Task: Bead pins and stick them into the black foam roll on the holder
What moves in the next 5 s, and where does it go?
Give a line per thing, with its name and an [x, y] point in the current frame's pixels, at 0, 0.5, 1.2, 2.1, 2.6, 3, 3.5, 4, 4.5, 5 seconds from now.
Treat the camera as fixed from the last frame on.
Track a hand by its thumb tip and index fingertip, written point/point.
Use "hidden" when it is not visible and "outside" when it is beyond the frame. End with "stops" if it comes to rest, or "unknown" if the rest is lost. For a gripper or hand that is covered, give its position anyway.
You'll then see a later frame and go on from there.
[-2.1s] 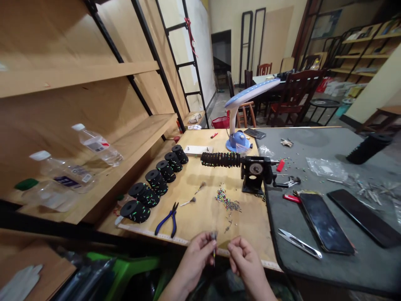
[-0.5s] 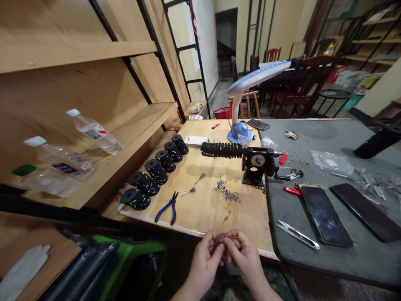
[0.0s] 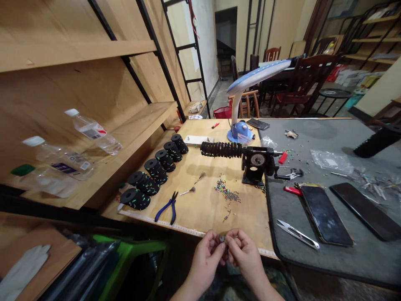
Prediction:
small tied bundle of metal pins: [221, 239] [219, 239] [210, 240] [208, 240] [209, 242] [209, 241] [209, 242] [210, 242] [212, 244] [215, 245]
left hand: [229, 242]/[221, 246] [229, 240]/[223, 242] [222, 237]/[219, 242] [220, 240]/[217, 242] [219, 242]/[216, 244] [218, 245]/[216, 245] [219, 245]/[217, 245] [221, 246]/[216, 247] [225, 247]/[219, 252] [230, 246]/[222, 254]
right hand: [227, 234]/[227, 240] [226, 234]/[226, 240] [228, 237]/[229, 247] [225, 243]/[227, 254] [223, 244]/[227, 254] [221, 246]/[226, 256] [220, 245]/[226, 256] [222, 241]/[225, 251] [221, 239]/[224, 247] [222, 237]/[225, 248]

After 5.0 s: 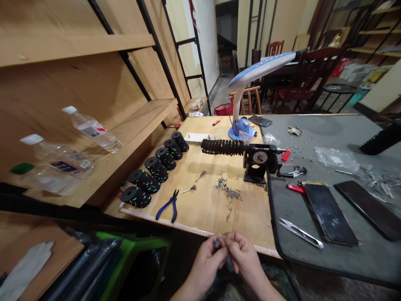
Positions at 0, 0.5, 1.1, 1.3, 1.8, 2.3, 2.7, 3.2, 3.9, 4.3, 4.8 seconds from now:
small tied bundle of metal pins: [217, 244] [216, 244] [212, 239] [212, 238] [212, 238] [213, 235] [215, 238] [217, 240] [212, 238] stops
left hand: [232, 245]/[223, 253] [230, 248]/[224, 253] [223, 238]/[220, 243] [226, 237]/[223, 241] [225, 238]/[223, 243] [225, 236]/[222, 241] [225, 236]/[222, 247] [228, 242]/[223, 250] [223, 238]/[219, 243] stops
right hand: [224, 235]/[227, 246] [232, 230]/[232, 239] [230, 232]/[230, 241] [230, 233]/[230, 242] [228, 235]/[226, 245] [227, 239]/[231, 248] [227, 234]/[230, 243] [225, 234]/[226, 239] [230, 235]/[230, 243] stops

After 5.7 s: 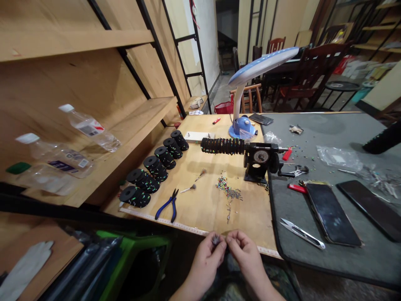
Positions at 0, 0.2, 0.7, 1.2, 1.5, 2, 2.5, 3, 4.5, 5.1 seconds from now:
small tied bundle of metal pins: [216, 240] [218, 241] [220, 243] [217, 244] [217, 243] [205, 249] [178, 235] [183, 231] [202, 206] [202, 206]
silver thread snips: [303, 234] [303, 234] [303, 234] [303, 234] [303, 234] [303, 234] [303, 234] [303, 234] [303, 234] [293, 228]
left hand: [229, 239]/[223, 247] [231, 241]/[226, 248] [230, 244]/[230, 251] [229, 246]/[226, 251] [229, 247]/[226, 251] [216, 250]/[216, 257] [194, 234]/[194, 236] [200, 228]/[198, 231] [243, 235]/[238, 239] [239, 237]/[235, 244]
right hand: [226, 235]/[228, 243] [226, 234]/[232, 242] [228, 235]/[234, 242] [231, 233]/[235, 242] [229, 236]/[234, 243] [221, 248]/[220, 258] [227, 222]/[226, 229] [231, 217]/[226, 216] [263, 222]/[261, 227] [304, 234]/[298, 236]

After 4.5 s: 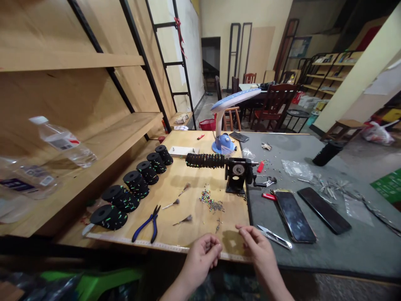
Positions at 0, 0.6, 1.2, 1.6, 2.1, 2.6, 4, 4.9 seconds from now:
silver thread snips: [275, 237] [267, 232] [252, 266] hidden hidden hidden [273, 235] [273, 235]
left hand: [224, 243]/[219, 249] [220, 247]/[217, 255] [221, 250]/[220, 259] [222, 255]/[224, 263] [224, 259]/[226, 267] [226, 261]/[228, 271] [222, 264]/[218, 254] [161, 251]/[163, 251]
right hand: [241, 229]/[240, 234] [275, 237]/[271, 240] [249, 258]/[243, 257] [241, 265]/[237, 280] [237, 263]/[236, 278] [246, 266]/[244, 279] [232, 276]/[225, 266] [192, 248]/[194, 255]

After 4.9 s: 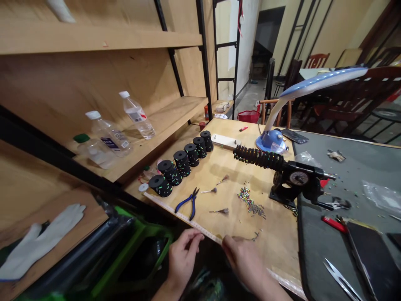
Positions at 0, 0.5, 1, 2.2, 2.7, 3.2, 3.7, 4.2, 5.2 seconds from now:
left hand: [199, 235]/[200, 234] [212, 267]/[216, 253] [210, 260]/[212, 245] [205, 252]/[209, 234] [204, 249]/[210, 234] [202, 248]/[211, 234] [201, 248]/[210, 234] [235, 259]/[239, 245] [242, 254]/[240, 264]
right hand: [226, 243]/[227, 251] [220, 240]/[220, 245] [218, 236]/[215, 239] [218, 239]/[214, 239] [231, 243]/[231, 251] [246, 251]/[244, 259] [251, 254]/[248, 261] [249, 256]/[248, 263] [254, 262]/[255, 269]

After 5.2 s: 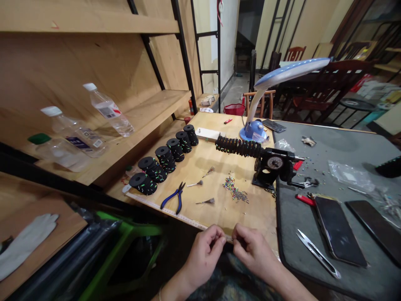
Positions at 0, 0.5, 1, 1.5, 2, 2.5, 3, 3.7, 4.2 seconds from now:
thin beaded pin strand: hidden hidden [230, 237] [220, 232] [220, 223] [231, 206] [235, 201] [234, 198] [239, 195]
left hand: [226, 236]/[224, 245] [225, 235]/[224, 244] [221, 230]/[218, 239] [207, 227]/[204, 235] [216, 218]/[208, 223] [240, 204]/[225, 208] [251, 204]/[233, 207] [247, 199]/[229, 200] [257, 200]/[235, 199]
right hand: [237, 241]/[238, 247] [233, 240]/[235, 248] [237, 240]/[233, 241] [233, 234]/[230, 240] [235, 232]/[234, 238] [249, 217]/[243, 221] [246, 219]/[238, 211] [248, 215]/[242, 219] [247, 213]/[239, 217]

